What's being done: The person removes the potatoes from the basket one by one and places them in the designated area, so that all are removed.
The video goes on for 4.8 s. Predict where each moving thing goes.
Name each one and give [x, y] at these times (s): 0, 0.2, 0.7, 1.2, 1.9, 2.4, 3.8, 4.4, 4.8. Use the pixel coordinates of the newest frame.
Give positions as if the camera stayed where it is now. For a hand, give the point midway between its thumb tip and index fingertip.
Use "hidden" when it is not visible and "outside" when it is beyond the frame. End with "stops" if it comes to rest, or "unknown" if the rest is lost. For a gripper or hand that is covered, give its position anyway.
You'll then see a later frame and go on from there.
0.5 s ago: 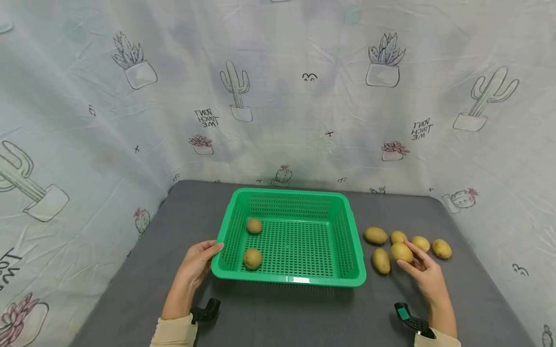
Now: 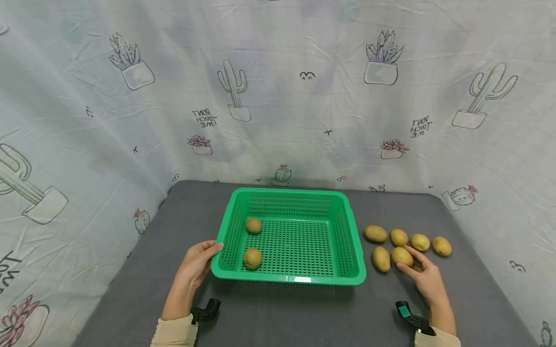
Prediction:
right hand: [401, 255] [400, 256] [401, 257] [403, 257] [411, 250] [399, 241] [316, 226] [285, 201] [268, 192]

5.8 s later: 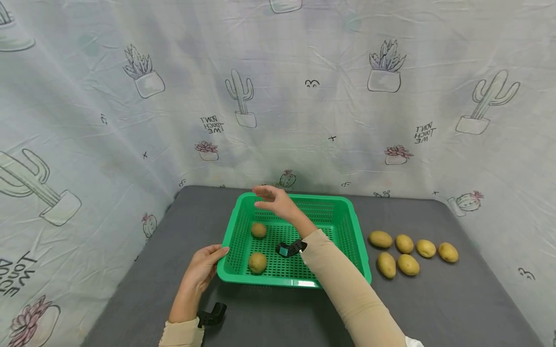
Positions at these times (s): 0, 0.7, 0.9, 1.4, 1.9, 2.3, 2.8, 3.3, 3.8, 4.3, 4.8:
brownish potato: [259, 230] [259, 230] [259, 230] [259, 229] [259, 229] [259, 229] [260, 227] [259, 221] [257, 211] [255, 201] [253, 197]
right hand: [251, 197] [255, 214] [255, 221] [253, 227] [252, 230] [253, 230] [253, 228] [252, 220] [251, 212] [249, 202] [247, 198]

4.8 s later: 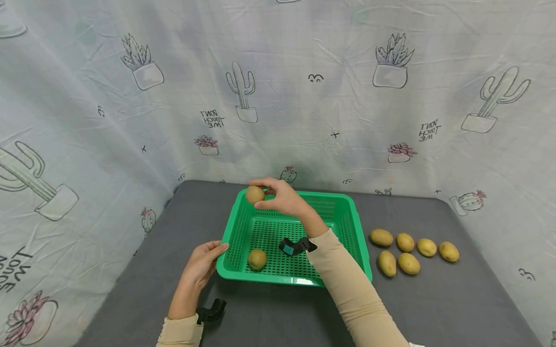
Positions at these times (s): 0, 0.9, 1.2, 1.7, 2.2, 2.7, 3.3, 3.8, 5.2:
brownish potato: [255, 195] [286, 214] [308, 216] [343, 218] [386, 228] [412, 241] [441, 256] [437, 266] [432, 271]
right hand: [248, 195] [281, 214] [303, 216] [343, 218] [387, 230] [414, 241] [442, 254] [439, 263] [438, 268]

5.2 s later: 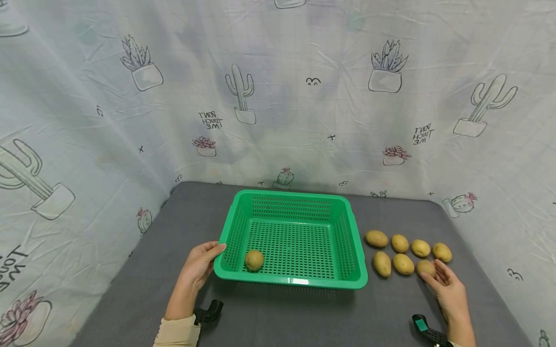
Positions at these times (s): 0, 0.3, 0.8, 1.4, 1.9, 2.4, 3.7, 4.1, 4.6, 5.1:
right hand: [431, 268] [434, 267] [434, 263] [415, 253] [366, 235] [314, 221] [247, 223] [243, 246] [243, 254] [244, 261]

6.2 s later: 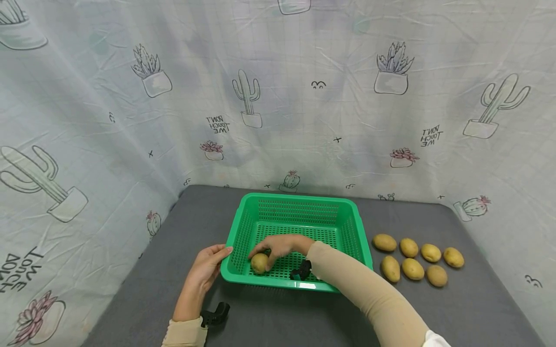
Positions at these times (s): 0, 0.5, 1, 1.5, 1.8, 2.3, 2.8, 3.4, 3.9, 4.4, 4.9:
yellow potato: [260, 263] [261, 261] [261, 252] [264, 234] [267, 226] [276, 214] [299, 206] [351, 205] [405, 225] [449, 252] [461, 270]
right hand: [252, 266] [253, 264] [254, 253] [257, 236] [260, 228] [270, 216] [293, 207] [347, 204] [404, 223] [448, 247] [461, 265]

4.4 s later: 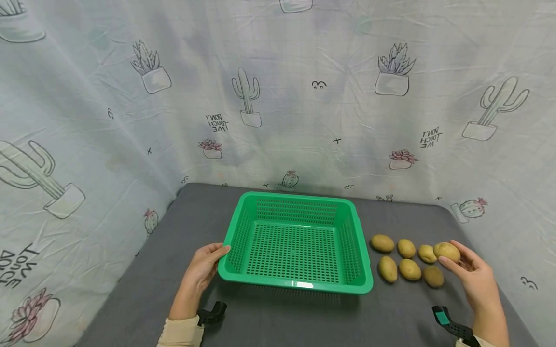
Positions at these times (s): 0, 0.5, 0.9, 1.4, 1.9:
yellow potato: [447, 254] [457, 271] [457, 279] stops
right hand: [446, 248] [458, 266] [459, 273] stops

